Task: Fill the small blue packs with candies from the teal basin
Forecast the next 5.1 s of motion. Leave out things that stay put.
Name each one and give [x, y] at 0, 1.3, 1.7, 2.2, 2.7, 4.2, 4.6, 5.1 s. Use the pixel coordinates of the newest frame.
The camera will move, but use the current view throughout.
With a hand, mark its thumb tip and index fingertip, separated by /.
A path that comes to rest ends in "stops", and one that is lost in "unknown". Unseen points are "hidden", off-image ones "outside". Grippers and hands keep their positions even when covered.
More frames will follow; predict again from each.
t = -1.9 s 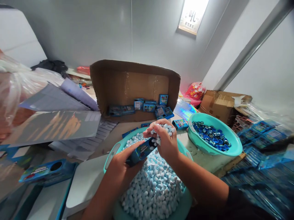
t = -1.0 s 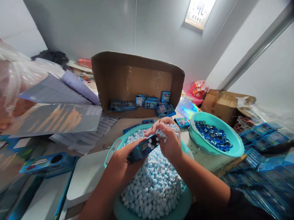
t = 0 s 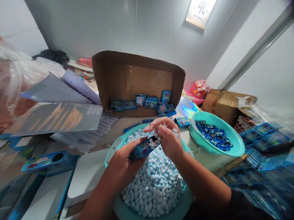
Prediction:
small blue candy pack: [142, 149] [144, 147] [142, 147] [142, 146] [139, 146] [137, 142] [139, 142] [140, 144]
small handful of blue and white candies: hidden hidden hidden hidden hidden hidden [159, 143] [164, 126]
left hand: [145, 154]/[146, 139] [146, 152]/[144, 138] [145, 154]/[143, 139] [145, 151]/[142, 138] [144, 150]/[141, 137] [142, 147]/[136, 137] [143, 147]/[137, 137] [144, 150]/[139, 138]
right hand: [159, 126]/[154, 126] [157, 153]/[139, 129] [142, 165]/[141, 120] [142, 153]/[143, 126] [151, 139]/[149, 141] unknown

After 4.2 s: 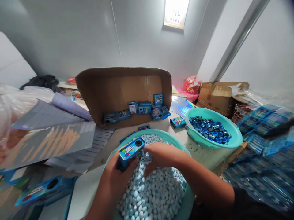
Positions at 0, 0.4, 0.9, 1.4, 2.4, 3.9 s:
small blue candy pack: [131, 152] [132, 153] [136, 154] [138, 155] [138, 156] [133, 155]
small handful of blue and white candies: hidden [154, 150] [151, 133] [148, 135] [144, 141] hidden
left hand: [136, 157]/[130, 148] [136, 157]/[131, 148] [138, 159]/[133, 148] [140, 161]/[137, 146] [139, 160]/[137, 146] [138, 159]/[132, 148]

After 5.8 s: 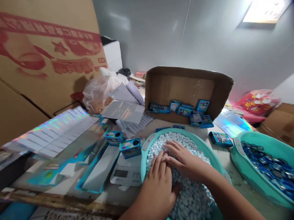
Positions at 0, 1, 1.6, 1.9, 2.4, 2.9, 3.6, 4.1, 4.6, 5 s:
left hand: [176, 185]/[170, 160] [174, 169]/[182, 166] [140, 145]/[139, 138] [139, 147]/[139, 140] [133, 145]/[131, 140] [140, 151]/[141, 144] [157, 164]/[159, 156] [177, 177]/[180, 173] [139, 145]/[141, 139] [137, 143]/[139, 139]
right hand: [166, 159]/[163, 146] [184, 168]/[182, 157] [184, 171]/[183, 159] [184, 170]/[184, 160] [186, 166]/[186, 161] [186, 166]/[186, 161] [188, 165]/[187, 162] stops

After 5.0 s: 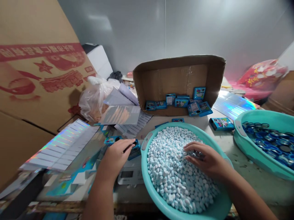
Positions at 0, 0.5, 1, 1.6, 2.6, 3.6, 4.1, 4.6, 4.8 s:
left hand: [133, 144]/[136, 140] [155, 163]/[156, 155] [168, 169]/[172, 163] [133, 142]/[134, 140] [168, 177]/[168, 165] [188, 188]/[188, 189] [187, 189]/[186, 189] [186, 187]/[186, 187] [165, 169]/[172, 167]
right hand: [186, 156]/[184, 154] [186, 156]/[185, 154] [186, 156]/[184, 154] [186, 155]/[185, 153] [190, 149]/[185, 154] [187, 154]/[186, 153] stops

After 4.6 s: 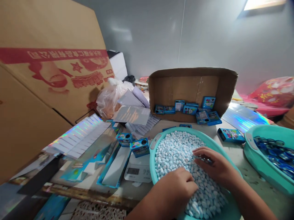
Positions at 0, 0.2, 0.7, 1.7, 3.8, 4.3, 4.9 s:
left hand: [193, 191]/[193, 191] [174, 168]/[181, 167] [146, 141]/[147, 140] [166, 155]/[170, 152] [177, 169]/[177, 166] [179, 170]/[178, 165] [174, 175]/[181, 172]

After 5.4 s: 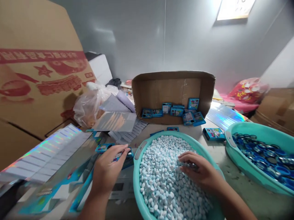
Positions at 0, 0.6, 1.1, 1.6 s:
left hand: [128, 151]/[128, 149] [131, 154]/[132, 147] [131, 158]/[131, 150] [167, 187]/[174, 181]

